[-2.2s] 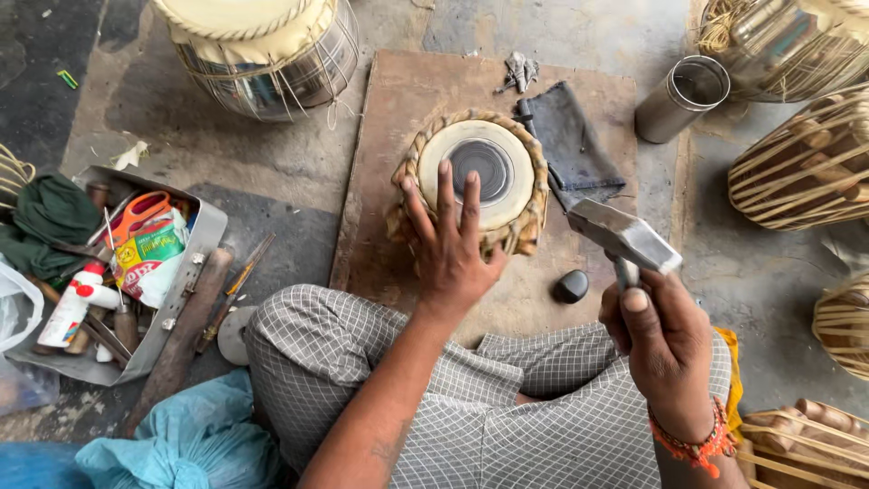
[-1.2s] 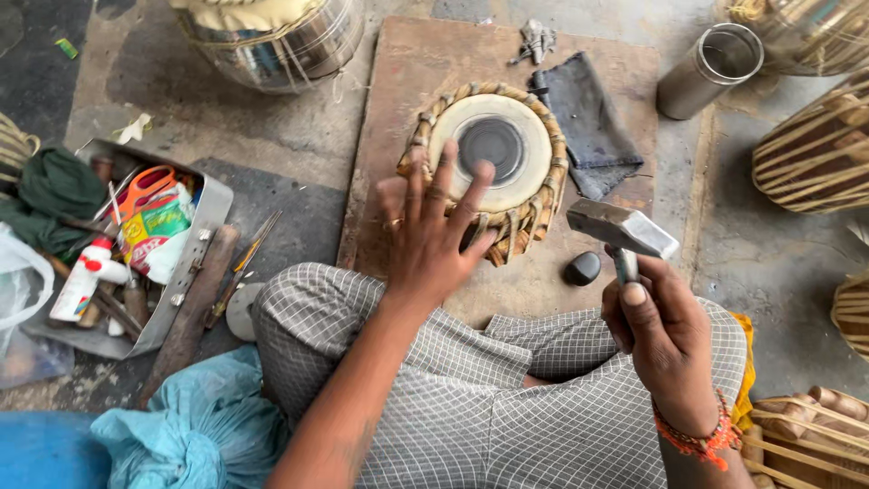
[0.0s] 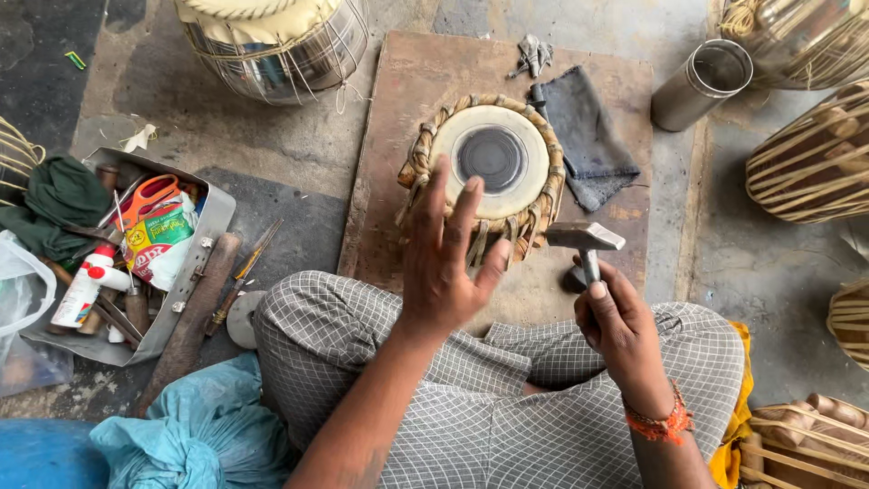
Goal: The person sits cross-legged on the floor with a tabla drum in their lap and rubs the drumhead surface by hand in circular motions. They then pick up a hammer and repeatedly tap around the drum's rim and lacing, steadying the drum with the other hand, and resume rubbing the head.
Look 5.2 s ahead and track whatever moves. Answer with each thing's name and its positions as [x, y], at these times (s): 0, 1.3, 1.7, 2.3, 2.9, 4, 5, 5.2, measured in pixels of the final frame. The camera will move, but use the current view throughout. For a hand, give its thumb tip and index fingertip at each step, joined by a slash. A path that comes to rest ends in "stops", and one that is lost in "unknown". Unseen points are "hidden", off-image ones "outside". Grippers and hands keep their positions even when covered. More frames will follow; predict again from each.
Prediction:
steel hammer: [588, 254] [483, 294] [535, 314] [545, 300] [508, 294] [625, 325] [563, 235] [568, 261]
left hand: [504, 245]/[478, 177] [472, 241]/[472, 179] [508, 248]/[486, 181] [503, 238]/[504, 192] [493, 245]/[465, 164] [513, 247]/[521, 182] [500, 246]/[488, 168] [502, 241]/[484, 164]
right hand: [593, 285]/[578, 262] [500, 314]/[495, 286] [539, 334]/[537, 312] [560, 332]/[557, 311] [521, 323]/[519, 299] [583, 325]/[580, 306] [573, 275]/[573, 246] [571, 294]/[568, 271]

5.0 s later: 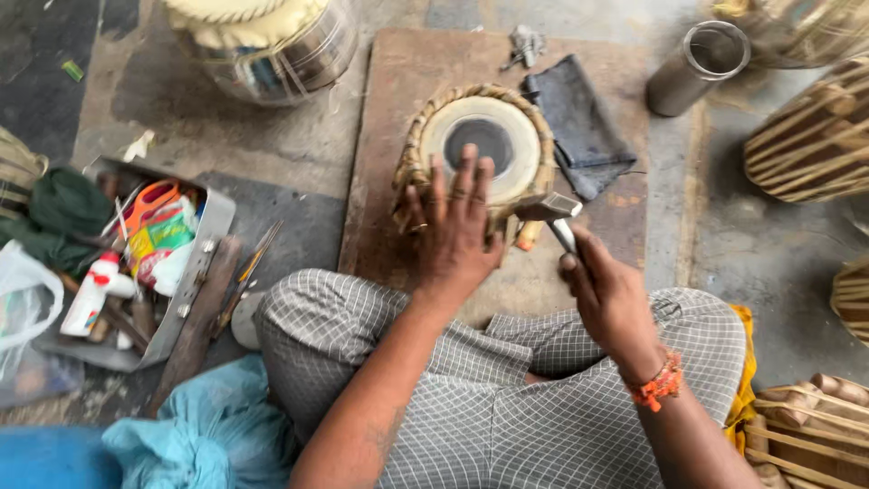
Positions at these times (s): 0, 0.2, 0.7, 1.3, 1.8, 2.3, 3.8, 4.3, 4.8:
small wooden tabla drum with leather lacing: [475, 166] [471, 170] [472, 169] [476, 168] [472, 170] [472, 164] [465, 144] stops
steel hammer: [558, 224] [565, 250] [573, 254] [538, 262] [536, 275] stops
small wooden tuning peg: hidden hidden hidden [514, 255] [450, 257] [391, 259] hidden hidden hidden
left hand: [498, 237]/[481, 160] [499, 232]/[476, 156] [526, 224]/[501, 154] [501, 229]/[502, 158] [488, 233]/[492, 159] [505, 224]/[509, 150] [480, 235]/[460, 221] [451, 217]/[436, 203] [452, 230]/[428, 195]
right hand: [570, 264]/[570, 235] [570, 283]/[566, 261] [578, 289]/[574, 264] [555, 291]/[548, 270] [545, 286]/[546, 275] [399, 300]/[384, 286] [477, 219]/[467, 218] [472, 207]/[457, 206] [472, 206]/[451, 198]

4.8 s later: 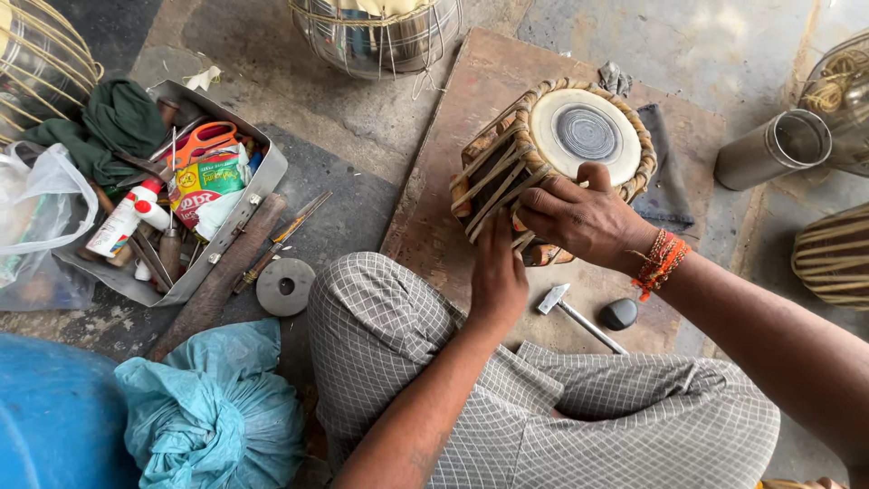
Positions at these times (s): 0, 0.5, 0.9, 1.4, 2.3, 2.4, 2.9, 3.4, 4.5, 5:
small wooden tabla drum with leather lacing: [561, 166] [559, 163] [557, 168] [561, 160] [550, 185] [548, 182] [553, 181] [555, 179] stops
steel hammer: [574, 315] [574, 315] [574, 315] [574, 315] [574, 315] [574, 315] [557, 299] [671, 306] [600, 278] [636, 286]
left hand: [511, 249]/[500, 209] [516, 233]/[508, 221] [519, 235]/[507, 217] [542, 229]/[519, 218] [537, 257]/[517, 237] [544, 264]/[524, 253] [543, 264]/[546, 224] [554, 243]/[579, 200] [553, 252]/[578, 210] [562, 249]/[586, 206]
right hand: [545, 232]/[526, 219] [546, 240]/[531, 228] [553, 243]/[528, 228] [551, 238]/[516, 192] [548, 278]/[523, 247] [581, 298]/[583, 265] [564, 303]/[564, 298] [660, 324]/[644, 300] [595, 297]/[595, 285] [622, 304]/[612, 291]

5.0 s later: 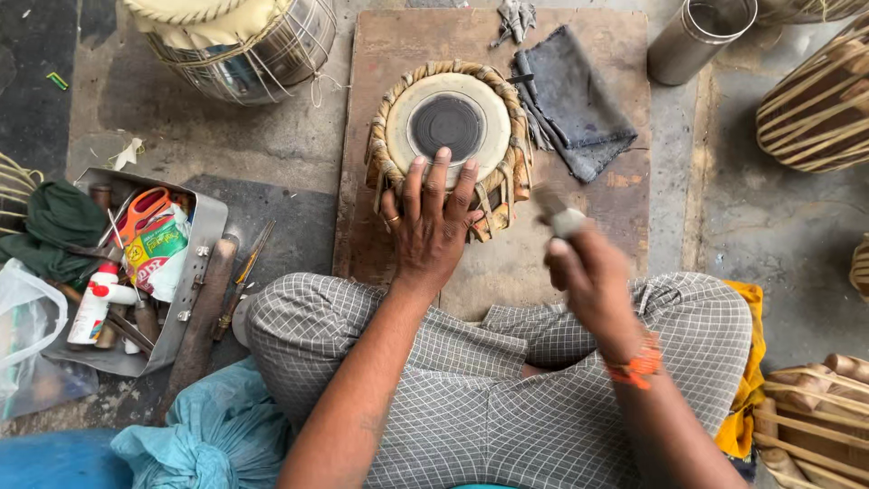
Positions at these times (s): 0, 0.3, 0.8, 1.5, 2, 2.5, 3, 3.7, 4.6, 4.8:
steel hammer: [563, 224] [561, 222] [569, 254] [719, 258] [537, 244] [523, 241] [520, 257] [585, 209] [584, 202] [593, 207]
left hand: [480, 210]/[473, 164] [485, 210]/[462, 152] [489, 211]/[480, 146] [502, 209]/[491, 152] [502, 210]/[493, 150] [499, 210]/[484, 146] [500, 221]/[487, 154] [513, 217]/[486, 144] [502, 226]/[470, 145] [486, 220]/[449, 135]
right hand: [554, 246]/[547, 235] [560, 247]/[553, 248] [557, 267]/[556, 247] [692, 308]/[673, 300] [563, 283]/[563, 254] [535, 272]/[536, 252] [540, 291]/[535, 262] [607, 260]/[609, 219] [596, 241]/[592, 207] [609, 246]/[603, 213]

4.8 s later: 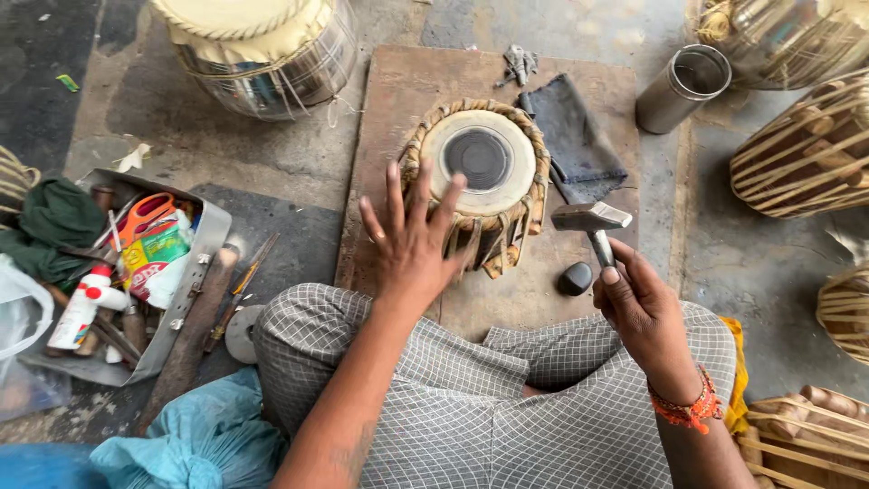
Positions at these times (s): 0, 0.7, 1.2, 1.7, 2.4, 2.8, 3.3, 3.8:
steel hammer: [597, 236] [613, 224] [603, 236] [574, 258] [563, 263] [560, 264] [562, 370] [493, 299]
left hand: [496, 244]/[471, 163] [537, 237]/[513, 153] [479, 234]/[447, 157] [512, 239]/[498, 166] [511, 254]/[494, 188] [476, 245]/[460, 175] [457, 233]/[470, 184] [453, 222]/[459, 173]
right hand: [609, 274]/[603, 244] [624, 265]/[618, 234] [609, 276]/[604, 244] [582, 295]/[579, 265] [566, 295]/[563, 270] [565, 301]/[563, 272] [521, 329]/[517, 308] [519, 325]/[521, 307]

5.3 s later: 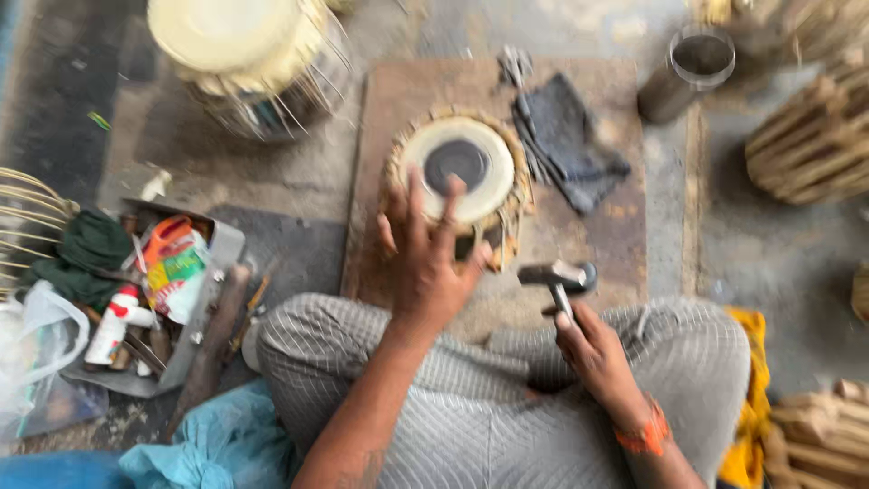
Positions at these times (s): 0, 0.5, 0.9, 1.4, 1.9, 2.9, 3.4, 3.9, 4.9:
steel hammer: [558, 289] [477, 291] [500, 311] [533, 281] [504, 293] [547, 269] [563, 277] [544, 272] [618, 232]
left hand: [476, 251]/[455, 185] [458, 243]/[453, 187] [484, 257]/[459, 190] [492, 247]/[480, 187] [482, 249]/[453, 179] [497, 238]/[470, 168] [442, 241]/[421, 170] [500, 251]/[479, 182] [489, 253]/[475, 184]
right hand: [557, 315]/[542, 311] [493, 313]/[498, 299] [509, 332]/[512, 319] [548, 309]/[543, 296] [517, 314]/[524, 306] [557, 300]/[550, 284] [566, 303]/[558, 285] [553, 301]/[551, 285] [602, 257]/[598, 237]

